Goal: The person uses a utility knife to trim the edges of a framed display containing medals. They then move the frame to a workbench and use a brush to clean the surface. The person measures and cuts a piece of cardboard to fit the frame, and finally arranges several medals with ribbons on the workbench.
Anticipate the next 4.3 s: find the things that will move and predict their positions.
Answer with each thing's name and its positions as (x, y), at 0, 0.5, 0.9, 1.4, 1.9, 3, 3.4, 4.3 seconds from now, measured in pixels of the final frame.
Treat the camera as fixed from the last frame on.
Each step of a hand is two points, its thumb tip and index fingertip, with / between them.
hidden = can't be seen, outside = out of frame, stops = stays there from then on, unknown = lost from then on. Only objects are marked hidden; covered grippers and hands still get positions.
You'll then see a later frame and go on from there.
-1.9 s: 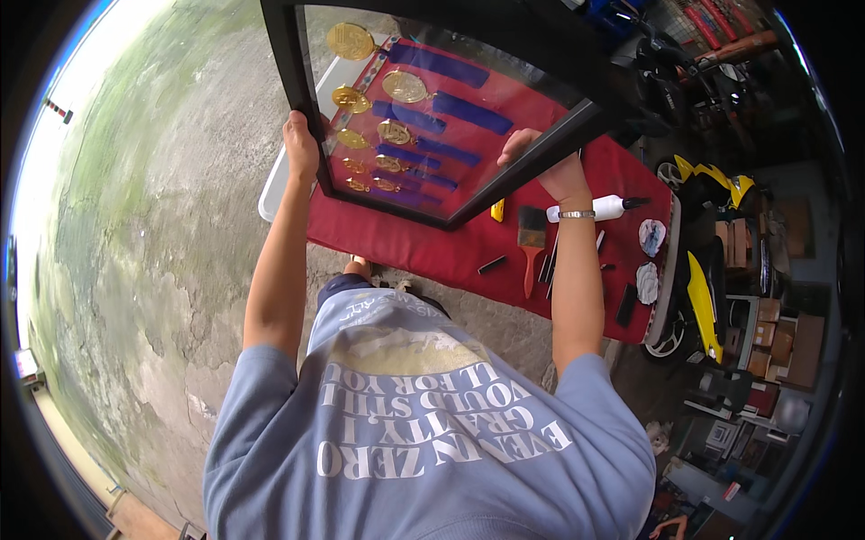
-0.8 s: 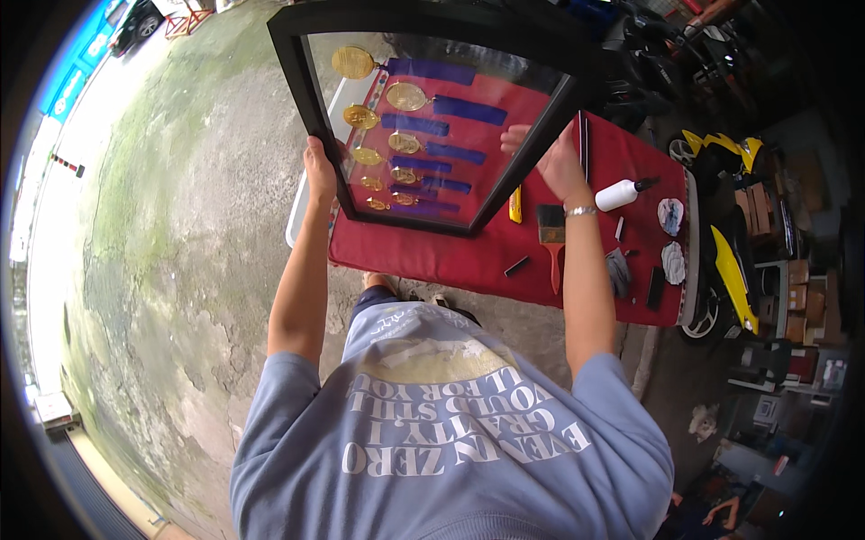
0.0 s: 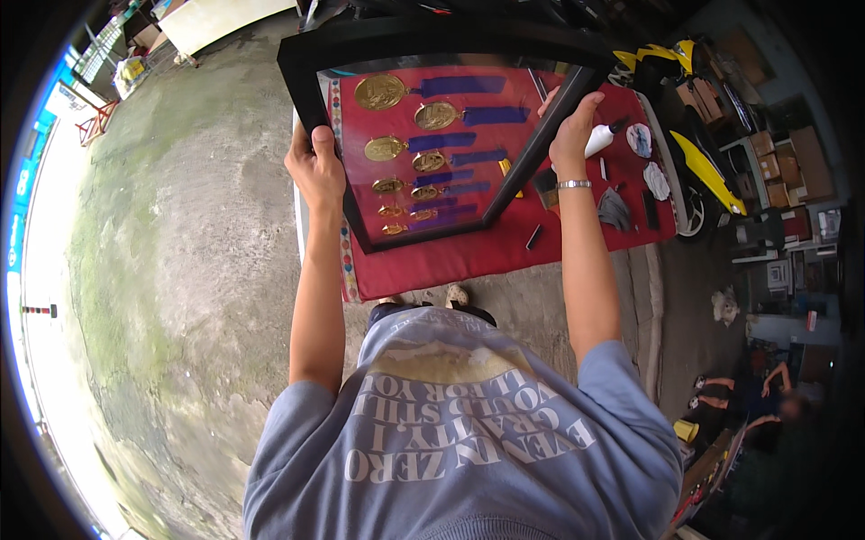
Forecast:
black framed medal display: (430, 142) (433, 160) (465, 280) (472, 330) (461, 249) (501, 112) (575, 150) (687, 421)
left hand: (322, 120)/(322, 117) (297, 183)/(319, 162) (322, 270)/(342, 251) (377, 363)/(393, 351) (385, 331)/(373, 293) (385, 205)/(377, 173) (436, 138)/(444, 130) (705, 361)/(692, 369)
right hand: (605, 94)/(554, 96) (640, 140)/(584, 133) (610, 224)/(583, 222) (570, 311)/(554, 321) (570, 249)/(552, 265) (610, 230)/(614, 217) (625, 278)/(626, 276) (653, 474)/(642, 471)

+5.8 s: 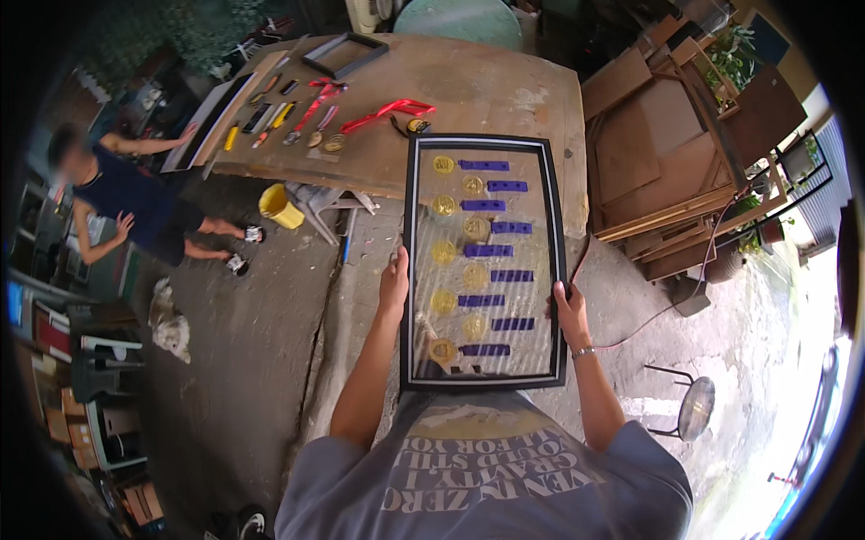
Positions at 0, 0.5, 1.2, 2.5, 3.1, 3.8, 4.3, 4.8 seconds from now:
black framed medal display: (484, 256) (493, 154) (508, 144) stops
left hand: (400, 247)/(410, 265) (438, 135)/(438, 152) (467, 133)/(454, 148) (374, 343)/(376, 350) (389, 405)/(388, 407) (371, 405)/(373, 407) (341, 416)/(344, 419) (335, 407)/(337, 408)
right hand: (556, 280)/(554, 291) (553, 186)/(550, 201) (554, 169)/(564, 186) (501, 246)/(512, 210) (494, 364)/(505, 359) (496, 418)/(496, 416) (473, 389)/(472, 384) (472, 387)/(473, 383)

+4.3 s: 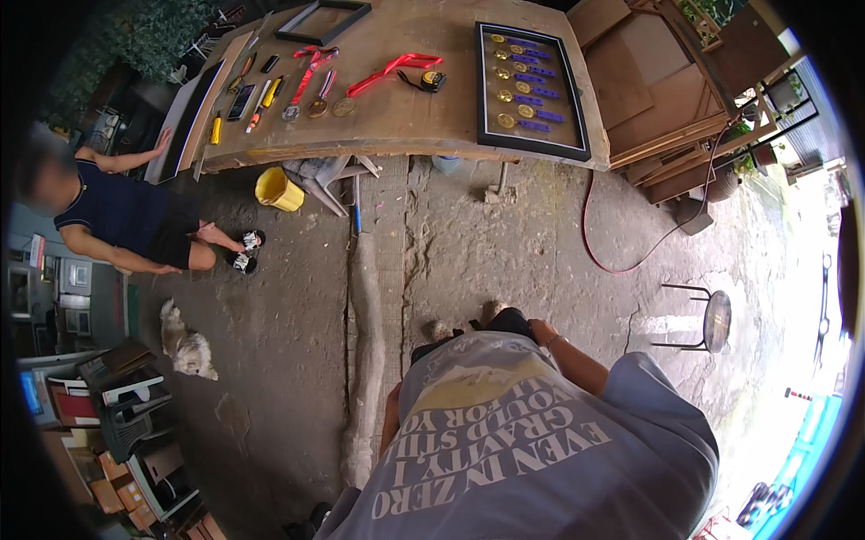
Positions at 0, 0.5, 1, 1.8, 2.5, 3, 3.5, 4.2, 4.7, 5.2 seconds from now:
left hand: (405, 391)/(407, 393) (396, 382)/(398, 384) (402, 378)/(403, 379) (440, 365)/(439, 365) (434, 354)/(432, 353) (454, 361)/(450, 359) (435, 362)/(433, 366) (385, 325)/(392, 331) (552, 346)/(559, 350) (517, 381)/(516, 376)
right hand: (528, 332)/(525, 327) (527, 330)/(526, 325) (542, 263)/(548, 251) (555, 186)/(565, 156) (555, 188)/(564, 155) (554, 186)/(565, 155) (519, 165)/(522, 135) (449, 218)/(436, 215) (400, 223)/(388, 225) (486, 282)/(459, 275)

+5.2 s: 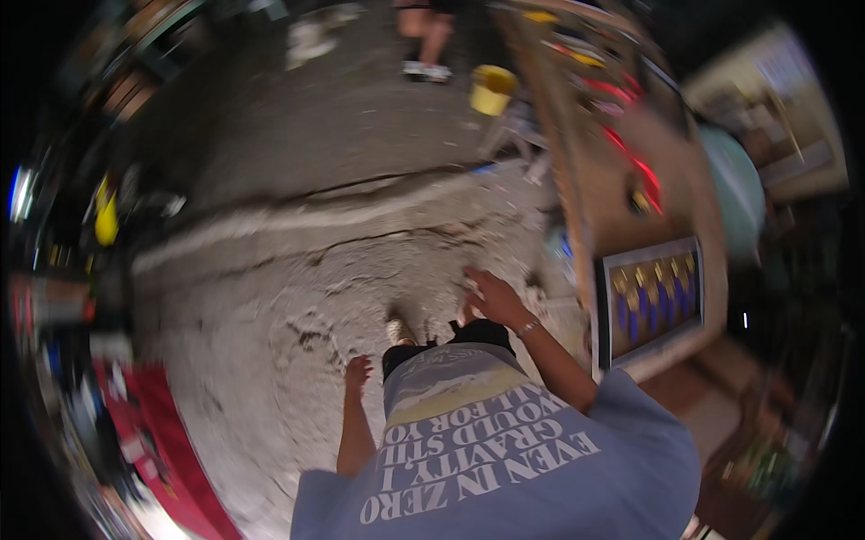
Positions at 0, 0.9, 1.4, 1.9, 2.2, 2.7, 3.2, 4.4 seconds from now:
left hand: (361, 356)/(366, 355) (448, 370)/(441, 369) (447, 380)/(439, 382) (460, 354)/(452, 355) (474, 352)/(465, 353) (582, 355)/(601, 336) (596, 375)/(610, 355) (590, 362)/(601, 348)
right hand: (467, 298)/(469, 270) (580, 302)/(596, 273) (581, 305)/(598, 278) (582, 332)/(597, 305) (582, 352)/(597, 326) (576, 390)/(594, 368) (611, 376)/(624, 359) (632, 366)/(632, 357)

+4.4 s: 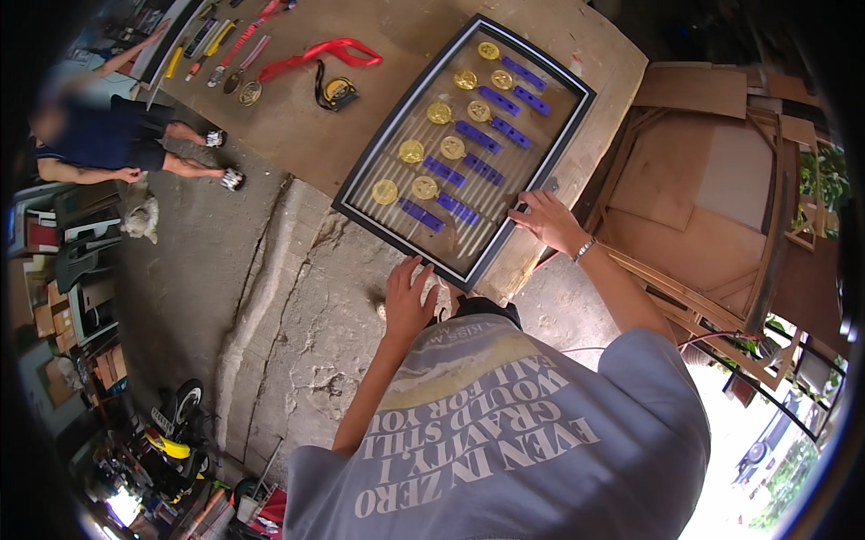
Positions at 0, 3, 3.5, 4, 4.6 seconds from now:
right hand: (520, 226)/(513, 214) (529, 344)/(533, 339) stops

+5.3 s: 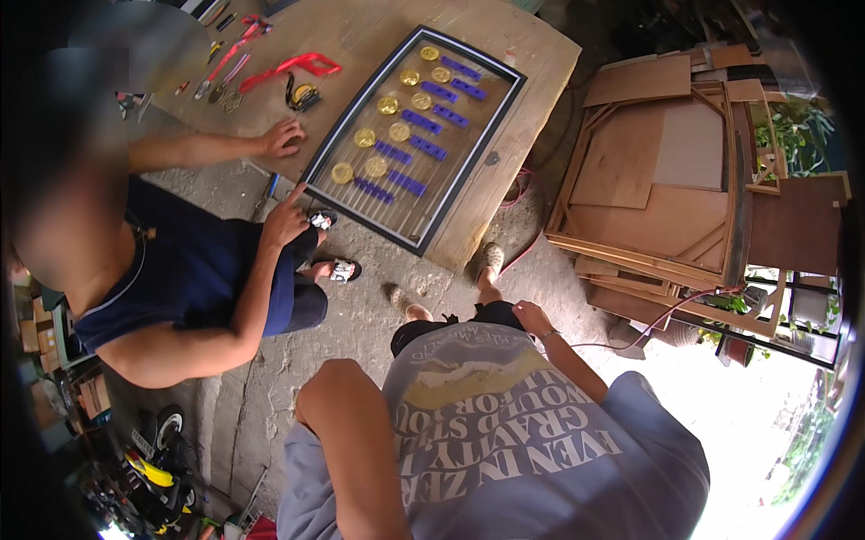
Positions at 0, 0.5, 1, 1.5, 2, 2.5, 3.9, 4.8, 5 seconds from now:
roll of brown tape: hidden hidden hidden hidden hidden hidden (704, 15) outside outside
left hand: outside (656, 204)/(648, 186) (636, 89)/(636, 80) (614, 15)/(606, 7) (606, 5)/(594, 1) outside (702, 11)/(702, 20) outside/(692, 5) outside
right hand: (514, 309)/(514, 309) (576, 251)/(575, 253) (602, 211)/(599, 212) (652, 115)/(650, 118) (623, 128)/(623, 134) (667, 8)/(666, 12) (701, 11)/(705, 11) outside outside

